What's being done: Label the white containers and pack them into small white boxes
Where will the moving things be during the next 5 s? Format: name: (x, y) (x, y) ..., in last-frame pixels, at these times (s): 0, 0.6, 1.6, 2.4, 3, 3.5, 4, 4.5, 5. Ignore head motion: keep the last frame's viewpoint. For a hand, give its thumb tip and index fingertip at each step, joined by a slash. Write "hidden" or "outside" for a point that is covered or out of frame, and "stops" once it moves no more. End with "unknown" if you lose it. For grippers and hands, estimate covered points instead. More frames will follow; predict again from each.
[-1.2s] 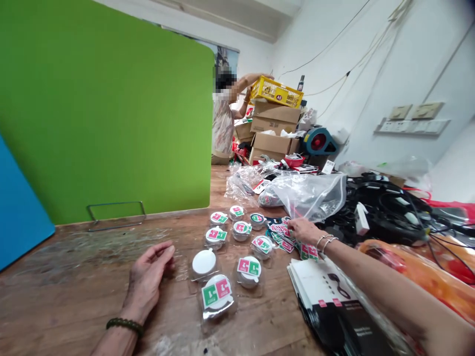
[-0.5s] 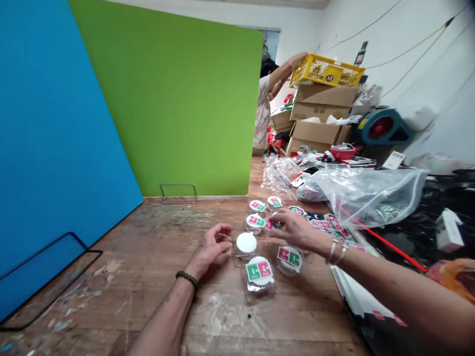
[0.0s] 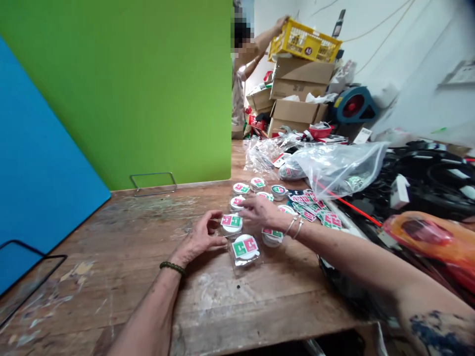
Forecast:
red plastic basket of papers: hidden (322, 132) (322, 132) (322, 132) (322, 132) (250, 163) (164, 200) stops
teal ring: hidden hidden hidden hidden hidden hidden hidden (191, 268) (277, 185)
teal ring with white backing: hidden hidden (309, 187) (280, 214) (244, 230) (161, 243) (140, 255) (182, 265) (200, 228)
left hand: (227, 239)/(224, 215) (229, 238)/(224, 213) (230, 238)/(224, 213) (285, 215)/(276, 213) (250, 229)/(239, 223) (165, 241)/(159, 236) (146, 250)/(141, 249) (193, 256)/(188, 249) (201, 219)/(199, 220)
right hand: (240, 212)/(240, 211) (301, 188)/(295, 183) (308, 181)/(311, 183) (282, 212)/(281, 214) (272, 183)/(272, 184) unknown

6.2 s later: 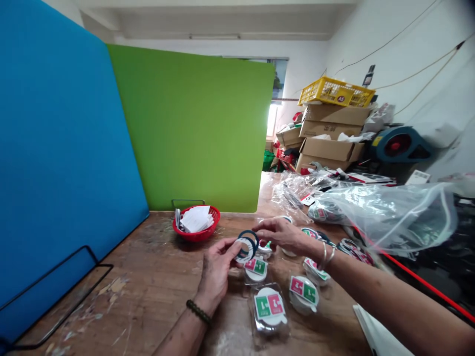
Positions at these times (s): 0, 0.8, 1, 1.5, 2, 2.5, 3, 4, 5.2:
teal ring: (249, 240) (274, 224) (267, 224) stops
teal ring: hidden (248, 241) (247, 240) (267, 240) (264, 240) (261, 241) (261, 241) (261, 241) (269, 237)
teal ring with white backing: (244, 250) (245, 242) (244, 242) (240, 242) (250, 246) (254, 243) (264, 238) (274, 242) (270, 237)
left hand: (245, 241)/(242, 240) (245, 236)/(242, 235) (243, 236)/(240, 236) (240, 237)/(238, 236) (248, 242)/(247, 241) (247, 245)/(247, 239) (249, 245)/(246, 238) (254, 238)/(254, 236) (263, 237)/(259, 233)
right hand: (258, 230)/(255, 232) (278, 220)/(277, 219) (267, 220)/(267, 219) (268, 229)/(267, 234) (255, 240)/(255, 243) (266, 247)/(262, 252) (271, 230)/(270, 227) (277, 240)/(274, 237) (276, 232)/(271, 231)

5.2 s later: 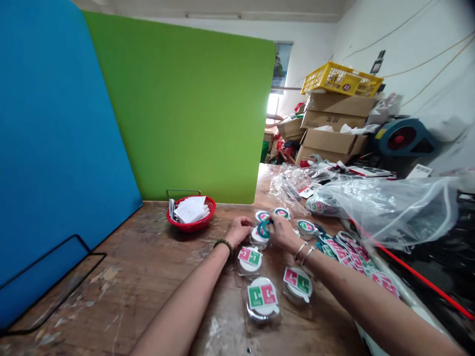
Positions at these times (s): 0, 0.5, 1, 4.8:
teal ring: (263, 229) (299, 205) hidden hidden
teal ring with white backing: (264, 229) (300, 204) hidden hidden
left hand: (257, 229)/(254, 225) (252, 225)/(255, 225) (270, 217)/(276, 219) unknown
right hand: (270, 224)/(266, 223) (299, 201)/(297, 202) unknown

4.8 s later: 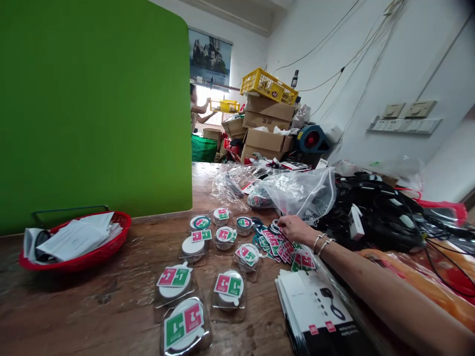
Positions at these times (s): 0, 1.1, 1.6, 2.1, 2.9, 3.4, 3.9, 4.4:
teal ring: hidden hidden hidden (212, 306) (182, 261) (166, 245) (200, 229) (220, 219)
white-backed ring: hidden hidden hidden (208, 316) (174, 273) (155, 258) (148, 262) (147, 262)
right hand: (283, 231)/(278, 231) (267, 224)/(267, 225) (273, 217)/(273, 220) (216, 287)/(226, 286) (181, 256)/(186, 251) (189, 220)/(196, 221) unknown

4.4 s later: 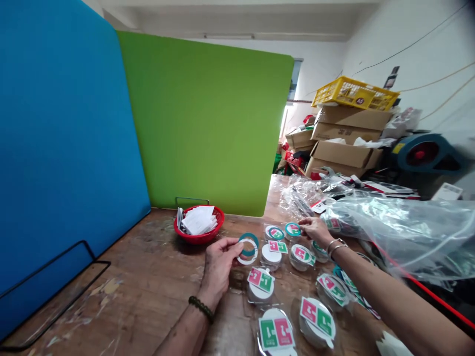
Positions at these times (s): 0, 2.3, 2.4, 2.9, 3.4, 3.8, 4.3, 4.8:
white-backed ring: (247, 250) outside outside outside hidden hidden hidden (275, 251)
stack of white leaflets: hidden hidden hidden hidden hidden hidden (315, 207) (273, 215)
left hand: (247, 243)/(243, 243) outside outside outside/(341, 347) (262, 257)/(270, 255) (270, 251)/(275, 250) (271, 253)/(276, 251) (272, 237)/(261, 212)

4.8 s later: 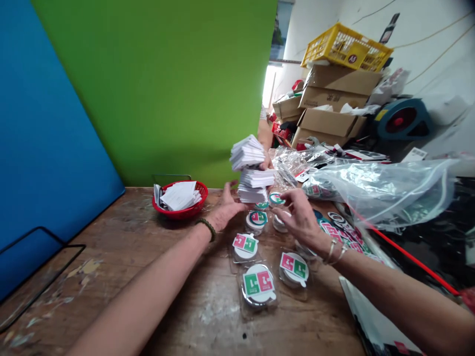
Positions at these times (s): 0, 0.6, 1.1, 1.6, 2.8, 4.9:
red plastic basket of papers: (180, 200) (180, 200) (180, 201) (145, 200) (138, 192) (138, 192)
stack of white leaflets: (247, 153) (202, 181) (138, 176) stops
stack of white leaflets: (255, 186) (212, 197) (206, 187) (177, 193) (189, 195) (189, 195)
left hand: (254, 207)/(244, 184) (204, 185)/(196, 178) (183, 214)/(186, 212) (140, 211)/(144, 211) (257, 227)/(245, 215) unknown
right hand: (272, 211)/(277, 200) (211, 209)/(219, 171) (200, 209)/(212, 179) (175, 205)/(178, 185) (304, 231)/(299, 213) (339, 221)/(331, 216)

